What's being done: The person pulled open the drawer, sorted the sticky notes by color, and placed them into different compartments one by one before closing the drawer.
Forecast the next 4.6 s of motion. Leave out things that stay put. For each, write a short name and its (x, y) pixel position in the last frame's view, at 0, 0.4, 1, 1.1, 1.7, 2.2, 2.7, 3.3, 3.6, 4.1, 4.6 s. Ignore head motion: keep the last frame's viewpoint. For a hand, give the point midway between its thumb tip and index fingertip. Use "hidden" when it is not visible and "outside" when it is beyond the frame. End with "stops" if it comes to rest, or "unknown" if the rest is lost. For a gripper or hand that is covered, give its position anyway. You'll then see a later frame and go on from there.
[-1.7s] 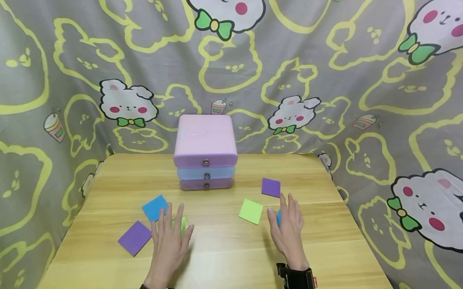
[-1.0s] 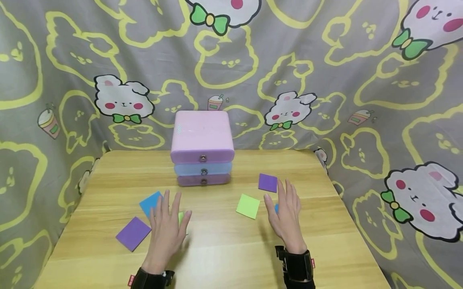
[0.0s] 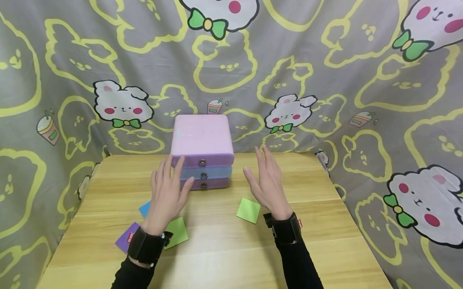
left hand: (187, 169) (188, 161) (187, 152) stops
right hand: (251, 159) (238, 150) (225, 140) (223, 141) (218, 143) (218, 145) (219, 146) stops

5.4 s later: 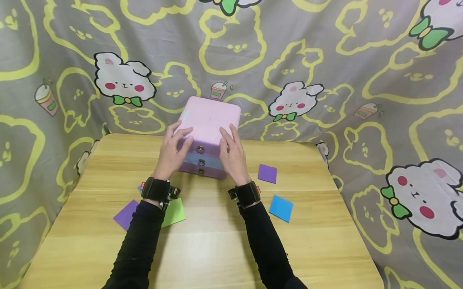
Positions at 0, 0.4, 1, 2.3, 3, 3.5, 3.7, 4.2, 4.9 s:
left hand: (191, 133) (191, 134) (187, 136) (202, 158) (203, 160) (202, 164) (202, 166) (202, 169) (202, 172)
right hand: (221, 133) (221, 133) (228, 123) (226, 107) (226, 106) (226, 105) (227, 106) (229, 104) (230, 102)

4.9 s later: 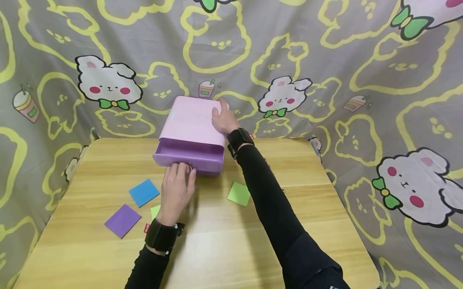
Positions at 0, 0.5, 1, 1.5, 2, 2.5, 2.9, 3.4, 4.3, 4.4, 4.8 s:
blue sticky note pad: (144, 193) (144, 193) (144, 193) (144, 193) (144, 193) (144, 193) (144, 193) (148, 191) (150, 190) (150, 190) (142, 181)
left hand: (190, 172) (189, 178) (188, 182) (188, 183) (183, 185) (154, 189) (142, 187) (141, 195) (143, 189) (141, 188) (133, 179)

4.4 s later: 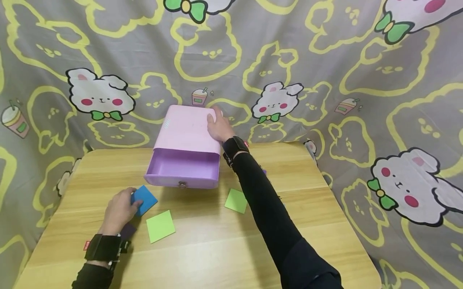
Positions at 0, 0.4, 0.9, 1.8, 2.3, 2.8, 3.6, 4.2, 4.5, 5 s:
blue sticky note pad: (143, 200) (134, 192) (120, 175) (137, 158) (154, 159) (164, 162) (178, 165) (182, 167) (184, 169) (187, 169)
left hand: (136, 198) (126, 189) (109, 175) (126, 157) (142, 156) (151, 158) (166, 161) (168, 164) (166, 174) (169, 173)

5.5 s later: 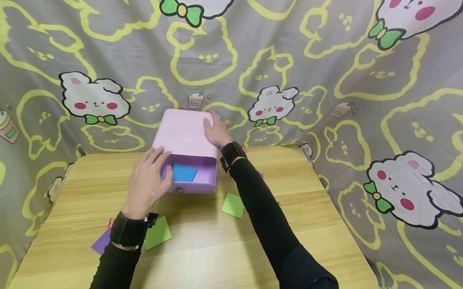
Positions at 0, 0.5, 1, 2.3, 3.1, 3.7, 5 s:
blue sticky note pad: (280, 208) (280, 208) (280, 208) (280, 208) (268, 218) (269, 216) (263, 175)
right hand: (207, 113) (208, 113) (221, 127) (262, 200) (266, 212) (269, 209) (277, 168)

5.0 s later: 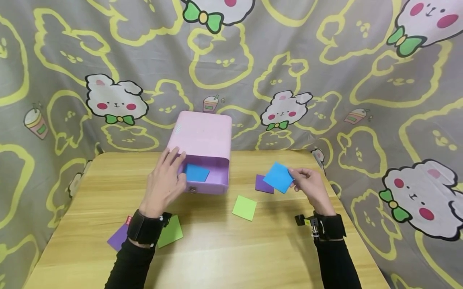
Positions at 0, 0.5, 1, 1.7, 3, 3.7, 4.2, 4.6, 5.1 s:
blue sticky note pad: (279, 177) (267, 163) (251, 154) (216, 161) (202, 173) stops
right hand: (291, 172) (279, 157) (262, 148) (226, 153) (207, 169) (208, 169) (209, 169) (209, 167) (210, 176)

